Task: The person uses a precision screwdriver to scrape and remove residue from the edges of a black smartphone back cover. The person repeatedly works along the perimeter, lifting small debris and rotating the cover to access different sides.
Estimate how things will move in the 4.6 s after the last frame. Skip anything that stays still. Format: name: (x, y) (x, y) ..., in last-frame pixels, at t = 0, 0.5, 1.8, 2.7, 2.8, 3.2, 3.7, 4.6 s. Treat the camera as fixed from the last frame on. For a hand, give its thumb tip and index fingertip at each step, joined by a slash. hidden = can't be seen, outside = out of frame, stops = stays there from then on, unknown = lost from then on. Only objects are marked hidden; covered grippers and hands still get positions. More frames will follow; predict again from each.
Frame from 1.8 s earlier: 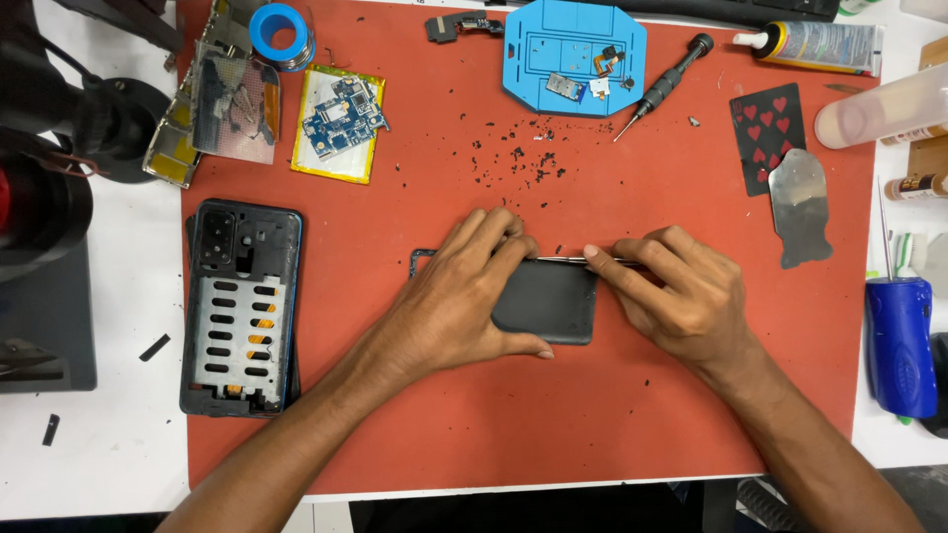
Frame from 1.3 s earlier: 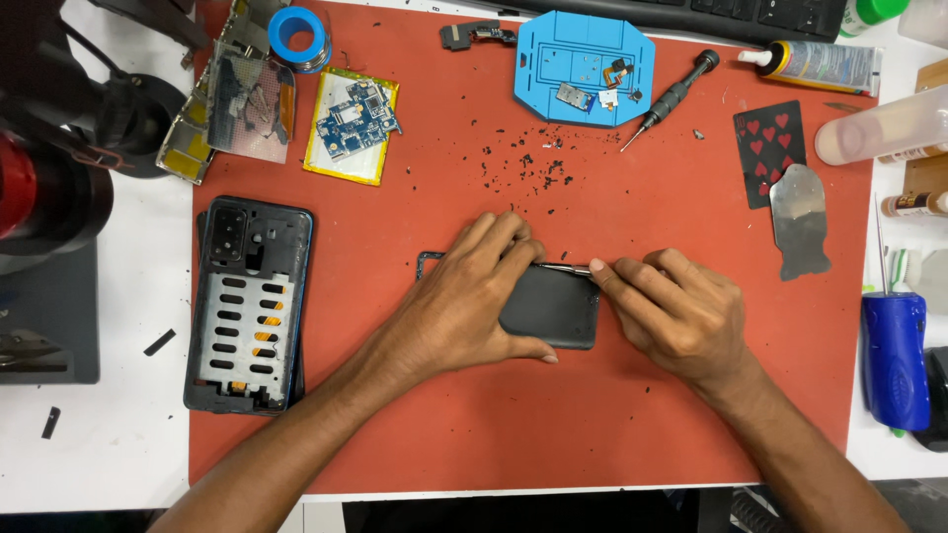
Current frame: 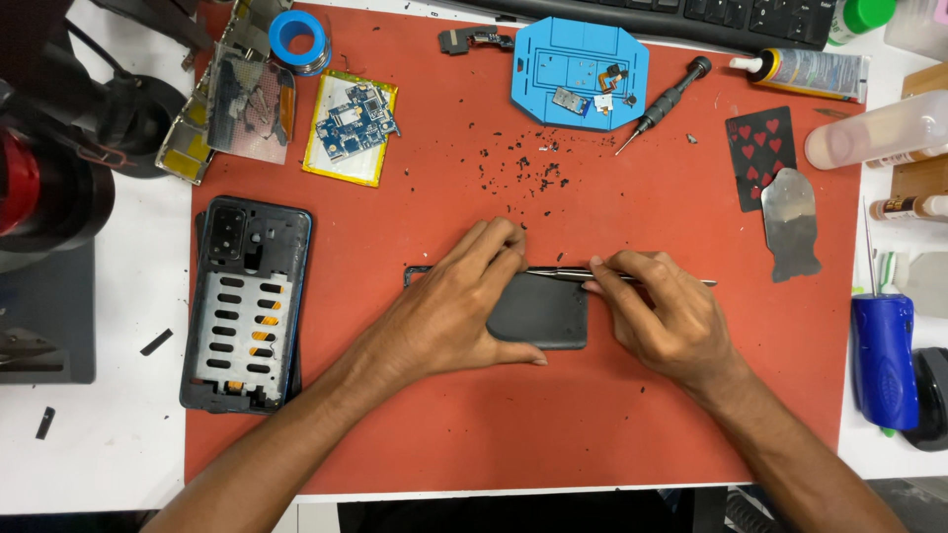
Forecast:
left hand: (546, 369)/(523, 266) (545, 369)/(521, 273) (518, 310)/(538, 254) (552, 319)/(498, 271) (549, 320)/(498, 276) (546, 318)/(497, 279) (546, 317)/(498, 281) (527, 313)/(505, 281)
right hand: (598, 272)/(597, 260) (606, 270)/(592, 272) (587, 285)/(595, 263) (590, 278)/(597, 260) (584, 280)/(598, 260) (595, 278)/(590, 271) (598, 278)/(605, 276) (596, 278)/(601, 285)

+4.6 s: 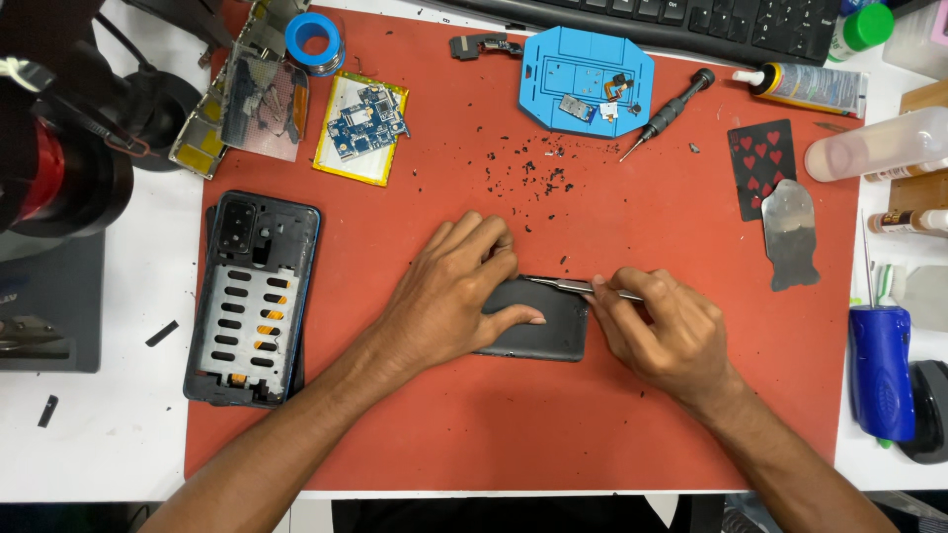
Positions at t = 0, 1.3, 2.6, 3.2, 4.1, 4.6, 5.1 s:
black smartphone back cover: (498, 312) (500, 341) (495, 352) (495, 351) (493, 351) (491, 353) (504, 336)
thin silver precision scraping tool: (613, 292) (619, 300) (621, 306) (618, 310) (614, 302) (613, 310) (621, 311)
left hand: (530, 314)/(509, 281) (524, 352)/(517, 309) (523, 370)/(510, 320) (522, 369)/(509, 321) (522, 369)/(509, 321) (535, 356)/(505, 315) (472, 400)/(495, 302)
right hand: (599, 280)/(603, 287) (599, 299)/(600, 300) (578, 310)/(585, 306) (575, 313)/(577, 306) (569, 314)/(570, 304) (569, 317)/(576, 305) (590, 302)/(572, 295)

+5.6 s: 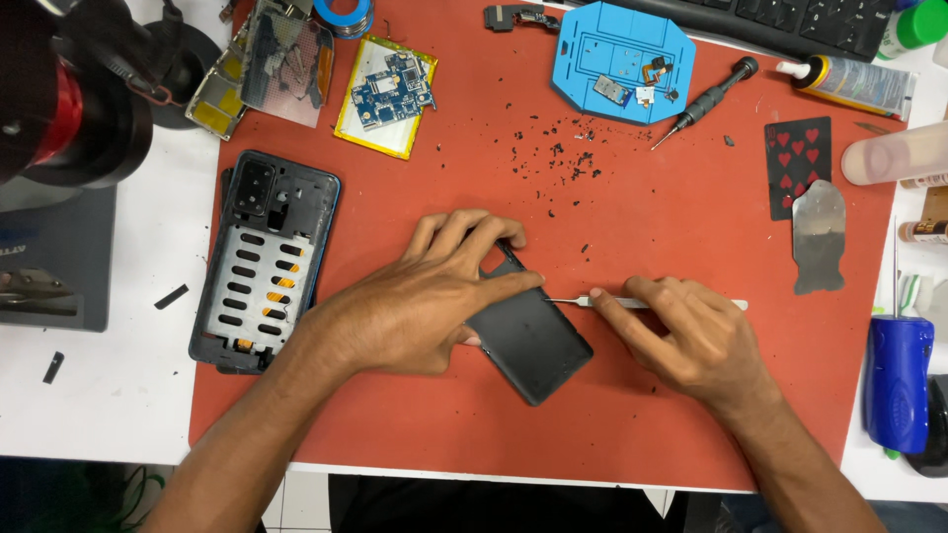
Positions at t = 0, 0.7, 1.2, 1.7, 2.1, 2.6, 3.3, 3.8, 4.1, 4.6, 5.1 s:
black smartphone back cover: (515, 317) (496, 343) (491, 340) (489, 337) (489, 330) stops
thin silver precision scraping tool: (647, 303) (630, 318) (629, 325) (630, 330) (628, 326) (626, 320) (629, 328) (625, 329) (624, 322) (620, 335) (624, 319)
left hand: (461, 337)/(533, 292) (497, 332)/(532, 334) (509, 332)/(525, 319) (509, 328)/(521, 315) (513, 318)/(520, 306) (513, 317)/(521, 304) (513, 316)/(517, 307) (511, 316)/(515, 307) (511, 315)/(516, 306) (510, 312)/(513, 306) (513, 314)/(522, 287)
right hand: (610, 300)/(600, 290) (586, 321)/(584, 299) (570, 345)/(576, 310) (596, 332)/(581, 323) (588, 333)/(590, 315) (592, 322)/(600, 313) (606, 318)/(592, 314) (601, 315)/(594, 323) (583, 326)/(592, 312) (569, 343)/(583, 307) (576, 326)/(586, 301)

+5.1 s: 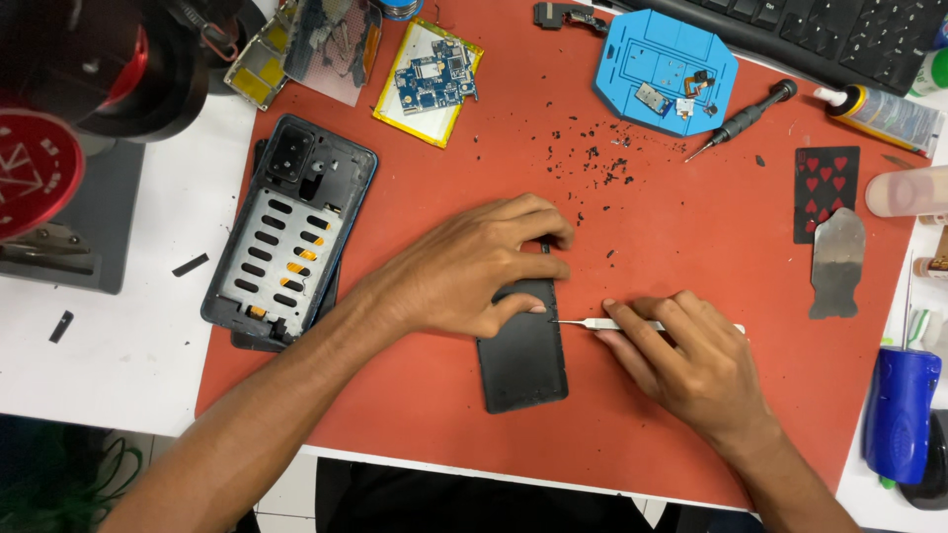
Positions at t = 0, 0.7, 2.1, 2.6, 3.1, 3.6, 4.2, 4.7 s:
black smartphone back cover: (517, 321) (536, 289) (528, 289) stops
left hand: (540, 312)/(553, 285) (568, 343)/(551, 207) (563, 335)/(549, 195) (562, 328)/(553, 203) (561, 330)/(558, 206) (550, 339)/(563, 214) stops
right hand: (602, 329)/(614, 305) (621, 311)/(633, 289) (621, 303)/(632, 291) (622, 301)/(631, 293) (623, 297)/(633, 292) (621, 303)/(630, 290) (624, 305)/(644, 317) (626, 308)/(641, 311)

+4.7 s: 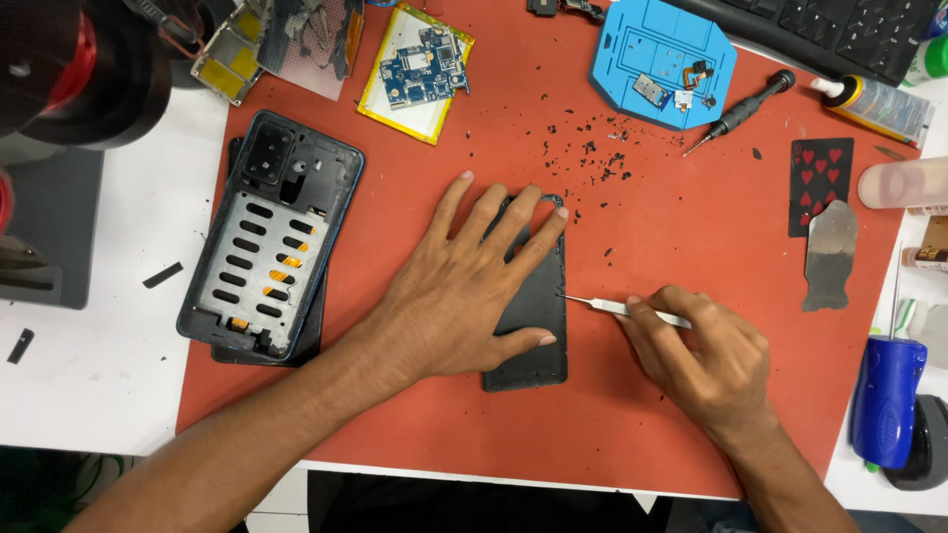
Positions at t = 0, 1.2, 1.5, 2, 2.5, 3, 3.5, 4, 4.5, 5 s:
left hand: (547, 341)/(562, 211) (544, 351)/(572, 228) stops
right hand: (627, 304)/(642, 308) (632, 303)/(642, 317) (611, 318)/(633, 287) (617, 317)/(632, 299) (618, 311)/(645, 318) (614, 312)/(639, 311) (620, 305)/(633, 301) (628, 303)/(644, 314) (629, 302)/(643, 313) (638, 306)/(647, 318)

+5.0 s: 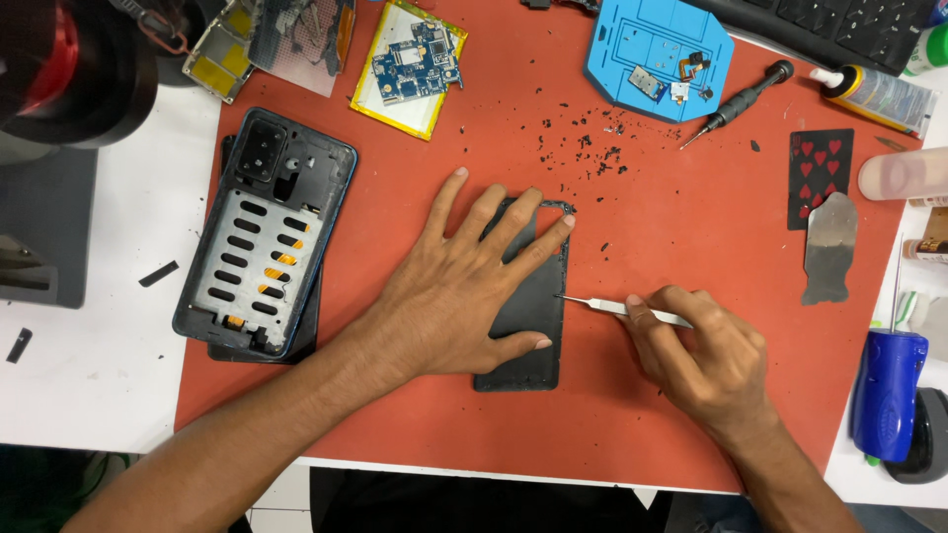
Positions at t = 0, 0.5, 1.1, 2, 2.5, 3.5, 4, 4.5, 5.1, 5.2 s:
right hand: (634, 302)/(643, 314) (629, 303)/(635, 307) (611, 305)/(633, 278) (629, 305)/(641, 311) (635, 304)/(645, 318) (635, 308)/(652, 319) (622, 302)/(633, 278) (622, 302)/(638, 271) (626, 303)/(639, 284) (634, 300)/(640, 297)

